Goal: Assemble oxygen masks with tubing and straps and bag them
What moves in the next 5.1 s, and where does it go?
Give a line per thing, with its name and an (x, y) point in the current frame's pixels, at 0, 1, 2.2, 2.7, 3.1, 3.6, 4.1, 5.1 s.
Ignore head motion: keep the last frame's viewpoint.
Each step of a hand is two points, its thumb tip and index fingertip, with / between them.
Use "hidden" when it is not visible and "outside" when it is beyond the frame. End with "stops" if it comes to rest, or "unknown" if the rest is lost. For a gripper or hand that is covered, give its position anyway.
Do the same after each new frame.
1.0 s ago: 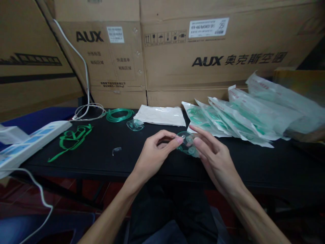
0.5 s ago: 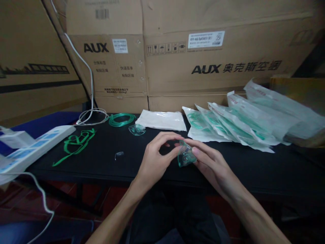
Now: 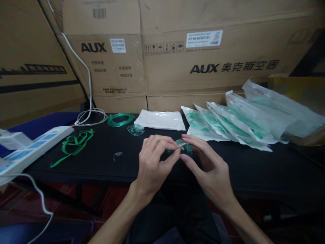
clear green oxygen mask: (182, 149) (180, 152) (180, 154) (182, 155) (183, 148) (185, 150) (179, 145) (181, 160)
left hand: (178, 146)/(177, 150) (179, 150)/(178, 149) (182, 152)/(184, 153) (180, 151)/(181, 152) (179, 146)/(181, 143) (186, 155)/(185, 136) (178, 149)/(183, 136) (182, 148)/(185, 148)
right hand: (184, 155)/(184, 140) (187, 156)/(186, 148) (188, 153)/(184, 152) (187, 153)/(182, 151) (181, 152)/(182, 137) (185, 153)/(184, 140) (183, 151)/(182, 140) (186, 151)/(178, 149)

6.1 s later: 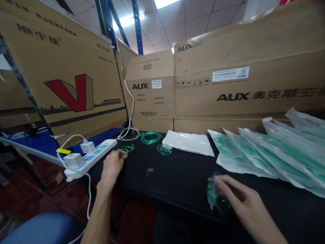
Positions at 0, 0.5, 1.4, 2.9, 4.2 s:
clear green oxygen mask: (217, 195) (220, 192) (252, 176) (230, 173) (226, 181)
long green elastic strap: (124, 152) (187, 145) (188, 170) (187, 176) (213, 178)
green elastic strap: (129, 148) (182, 166) (199, 162) (203, 161) (203, 161)
left hand: (125, 155)/(126, 155) (188, 133)/(187, 131) (219, 177)/(222, 172) (212, 170)/(215, 171) (227, 181)/(228, 172)
right hand: (213, 180)/(213, 190) (217, 176)/(215, 186) (257, 166)/(249, 167) (233, 173)/(230, 166) (230, 178)/(229, 173)

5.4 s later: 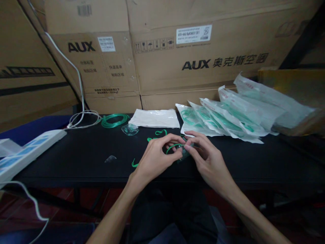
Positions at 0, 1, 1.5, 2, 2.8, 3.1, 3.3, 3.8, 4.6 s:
clear green oxygen mask: (184, 149) (183, 150) (181, 148) (179, 149) (183, 146) (182, 146) (186, 144) (197, 138) (191, 139)
long green elastic strap: (170, 148) (172, 145) (174, 141) (169, 140) (157, 143) (157, 143) (157, 138) (118, 125) (124, 136)
left hand: (181, 150)/(186, 144) (184, 148)/(184, 144) (177, 145)/(179, 141) (176, 140)/(174, 139) (136, 132)/(135, 139) (142, 157)/(139, 159) (135, 138)/(134, 137) (54, 115)/(17, 101) (65, 103)/(69, 101)
right hand: (186, 146)/(185, 148) (187, 145)/(186, 145) (200, 137)/(201, 139) (175, 160)/(180, 132) (178, 153)/(179, 138) (179, 152)/(179, 137) (182, 147)/(182, 135) (197, 132)/(195, 130) (193, 135)/(190, 134)

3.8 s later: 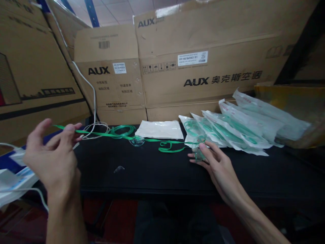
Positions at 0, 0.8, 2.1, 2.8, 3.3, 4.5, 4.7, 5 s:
clear green oxygen mask: (200, 150) (195, 151) (191, 153) (194, 153) (192, 152) (186, 162) (185, 162) (178, 159)
long green elastic strap: (129, 138) (135, 148) (179, 152) (180, 149) (176, 159) (175, 164) (174, 163) (174, 156)
left hand: (79, 129)/(55, 119) (91, 121)/(93, 119) (183, 160)/(186, 162) (185, 159)/(185, 161) (190, 165)/(190, 145) (187, 168)/(189, 157) (185, 167)/(188, 157) (180, 162)/(181, 154)
right hand: (200, 145)/(198, 142) (196, 147)/(193, 146) (191, 153)/(187, 147) (190, 156)/(196, 151) (190, 157)/(196, 157) (188, 160)/(188, 162) (189, 158)/(189, 163) (193, 156)/(193, 159)

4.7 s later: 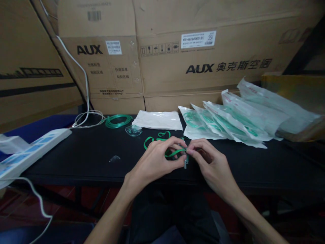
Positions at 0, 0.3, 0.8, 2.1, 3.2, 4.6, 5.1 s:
clear green oxygen mask: (184, 153) (177, 150) (167, 145) (183, 154) (194, 142) (201, 139) (199, 139)
long green elastic strap: (173, 154) (173, 147) (170, 142) (167, 168) (197, 176) (211, 171) (211, 172)
left hand: (184, 158)/(187, 148) (179, 152)/(180, 144) (169, 147)/(170, 139) (176, 142)/(177, 142) (186, 153)/(182, 150) (124, 121)/(122, 121) (125, 122)/(123, 122)
right hand: (189, 149)/(189, 154) (193, 146)/(192, 150) (201, 141)/(201, 144) (179, 165)/(182, 147) (198, 144)/(192, 140) (204, 135)/(201, 138) (202, 137)/(202, 140)

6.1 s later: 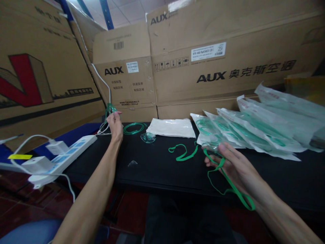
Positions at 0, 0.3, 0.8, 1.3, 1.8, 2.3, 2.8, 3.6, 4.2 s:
clear green oxygen mask: (213, 147) (214, 148) (225, 144) (219, 148) (218, 150) (217, 149) (218, 149) (210, 155) (200, 158)
long green elastic strap: (230, 182) (231, 182) (228, 176) (234, 182) (229, 185) (225, 183) (227, 185) (218, 188) (208, 193)
green elastic strap: (183, 153) (183, 153) (183, 153) (183, 153) (192, 151) (188, 121) (114, 148) (123, 151) (123, 151)
coil of green tubing: (116, 115) (109, 111) (116, 100) (162, 152) (166, 159) (166, 159) (166, 159) (185, 157) (180, 158)
right hand: (217, 146)/(215, 149) (220, 143)/(215, 147) (233, 135)/(220, 140) (227, 142)/(210, 145) (226, 141)/(209, 145) (224, 142)/(210, 144) (223, 142)/(209, 145) (214, 152)/(200, 155) (201, 156)/(196, 162)

